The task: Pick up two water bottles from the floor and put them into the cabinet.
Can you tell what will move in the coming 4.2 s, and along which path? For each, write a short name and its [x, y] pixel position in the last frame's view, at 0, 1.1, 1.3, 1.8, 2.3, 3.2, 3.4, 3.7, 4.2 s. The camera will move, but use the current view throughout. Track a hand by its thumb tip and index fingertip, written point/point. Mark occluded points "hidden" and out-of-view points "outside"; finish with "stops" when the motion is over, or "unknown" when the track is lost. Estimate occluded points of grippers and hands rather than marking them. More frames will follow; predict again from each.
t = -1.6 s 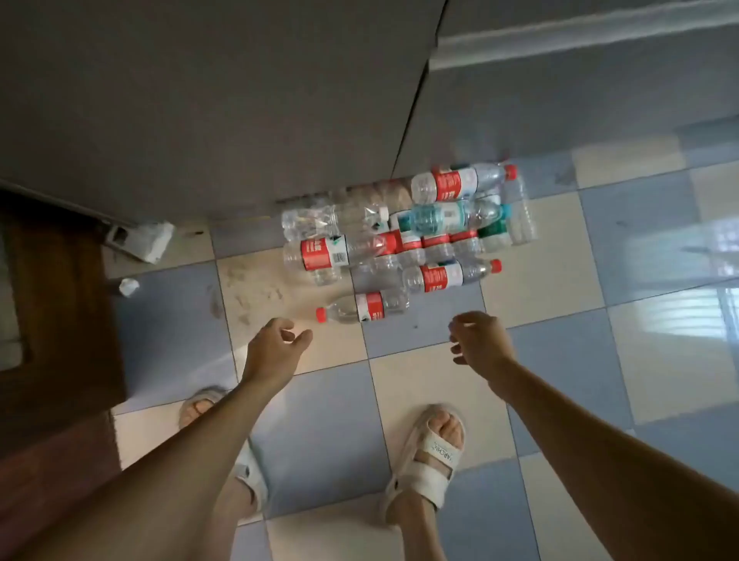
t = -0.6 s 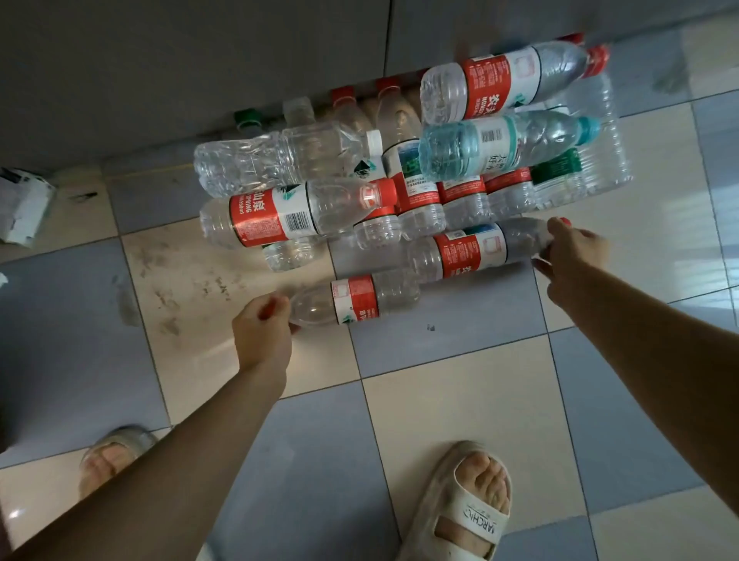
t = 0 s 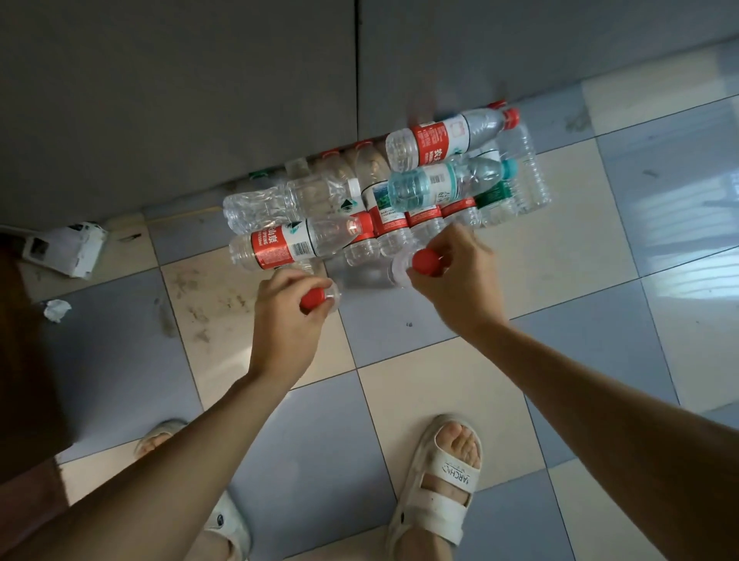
small red-capped water bottle: [320, 297] [341, 293] [336, 289] [238, 67] hidden hidden hidden hidden hidden
red-capped water bottle: [416, 266] [402, 275] [413, 278] hidden hidden hidden hidden hidden hidden
left hand: [333, 300]/[329, 283] [369, 301]/[344, 274] [365, 308]/[336, 279] [389, 131]/[252, 17] unknown
right hand: [408, 272]/[428, 257] [379, 289]/[403, 260] [385, 298]/[412, 265] [455, 184]/outside unknown

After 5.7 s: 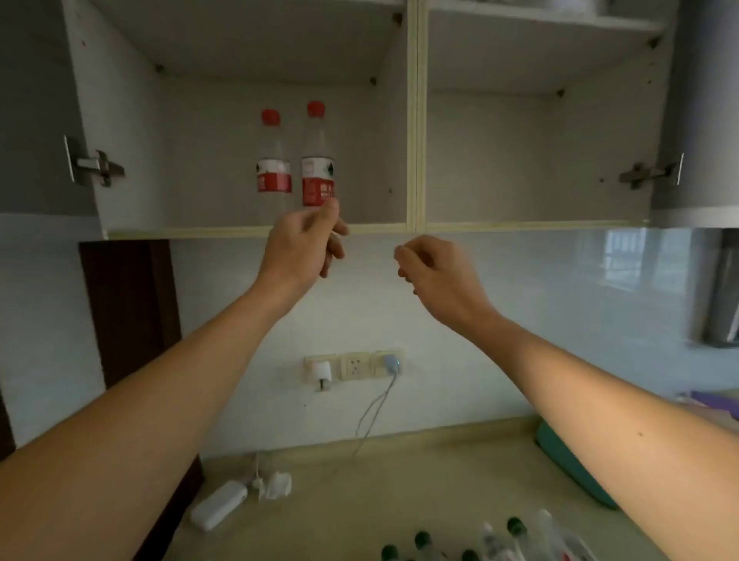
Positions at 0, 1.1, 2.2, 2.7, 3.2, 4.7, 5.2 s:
left hand: [331, 199]/[345, 236] outside outside outside outside outside outside
right hand: [402, 249]/[400, 270] outside outside outside outside outside outside

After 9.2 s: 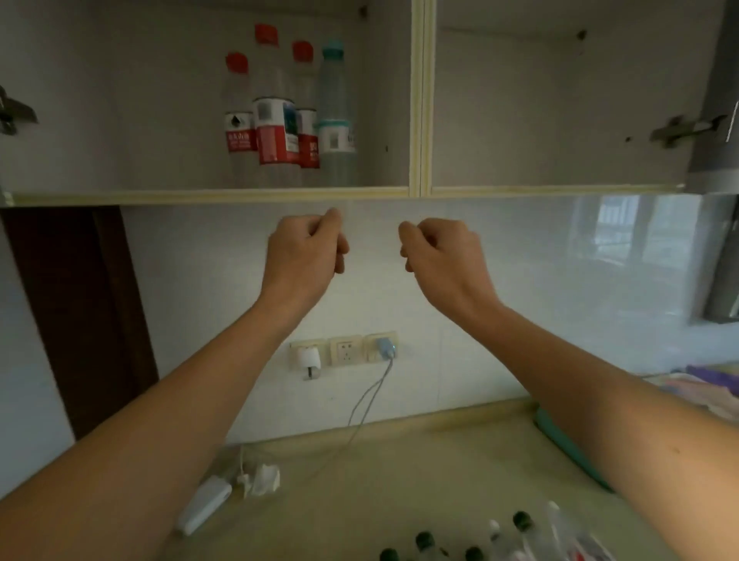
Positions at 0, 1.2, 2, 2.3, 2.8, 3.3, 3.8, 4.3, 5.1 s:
left hand: [333, 209]/[346, 252] outside outside outside outside outside outside outside outside
right hand: [409, 224]/[414, 257] outside outside outside outside outside outside outside outside

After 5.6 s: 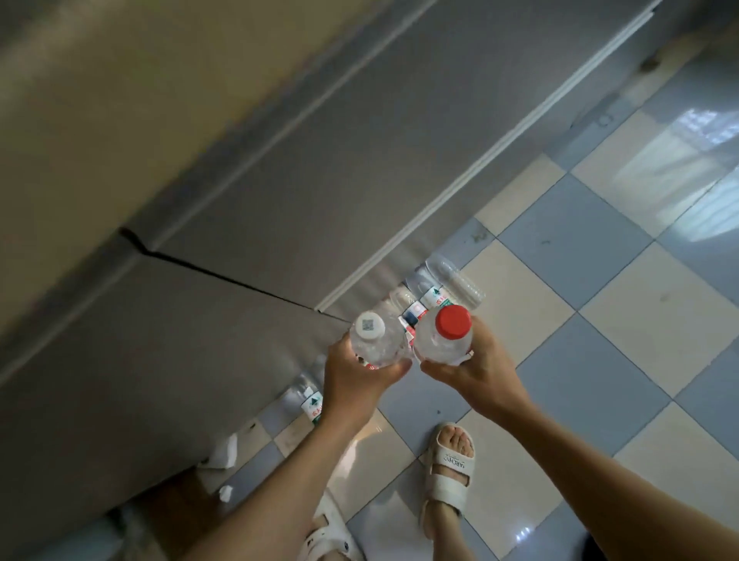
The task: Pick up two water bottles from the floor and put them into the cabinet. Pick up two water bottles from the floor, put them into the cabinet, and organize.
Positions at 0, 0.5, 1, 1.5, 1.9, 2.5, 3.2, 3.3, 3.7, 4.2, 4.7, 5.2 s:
clear white-capped bottle: [375, 340] outside hidden hidden hidden hidden hidden hidden hidden hidden hidden hidden
left hand: [413, 362]/[387, 341] outside unknown
right hand: [416, 363]/[428, 316] outside unknown

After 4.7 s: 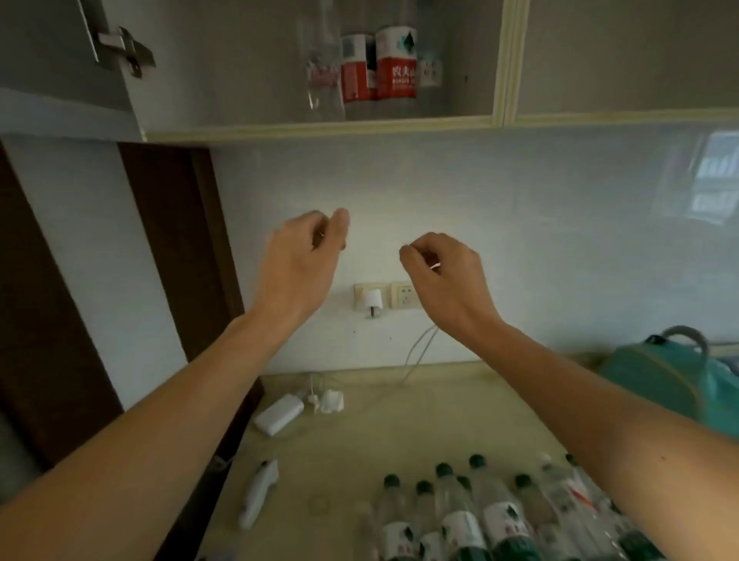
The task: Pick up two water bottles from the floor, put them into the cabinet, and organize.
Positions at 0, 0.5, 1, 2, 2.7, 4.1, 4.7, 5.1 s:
left hand: [344, 209]/[342, 250] outside outside outside outside outside outside outside
right hand: [408, 249]/[408, 271] outside outside outside outside outside outside outside

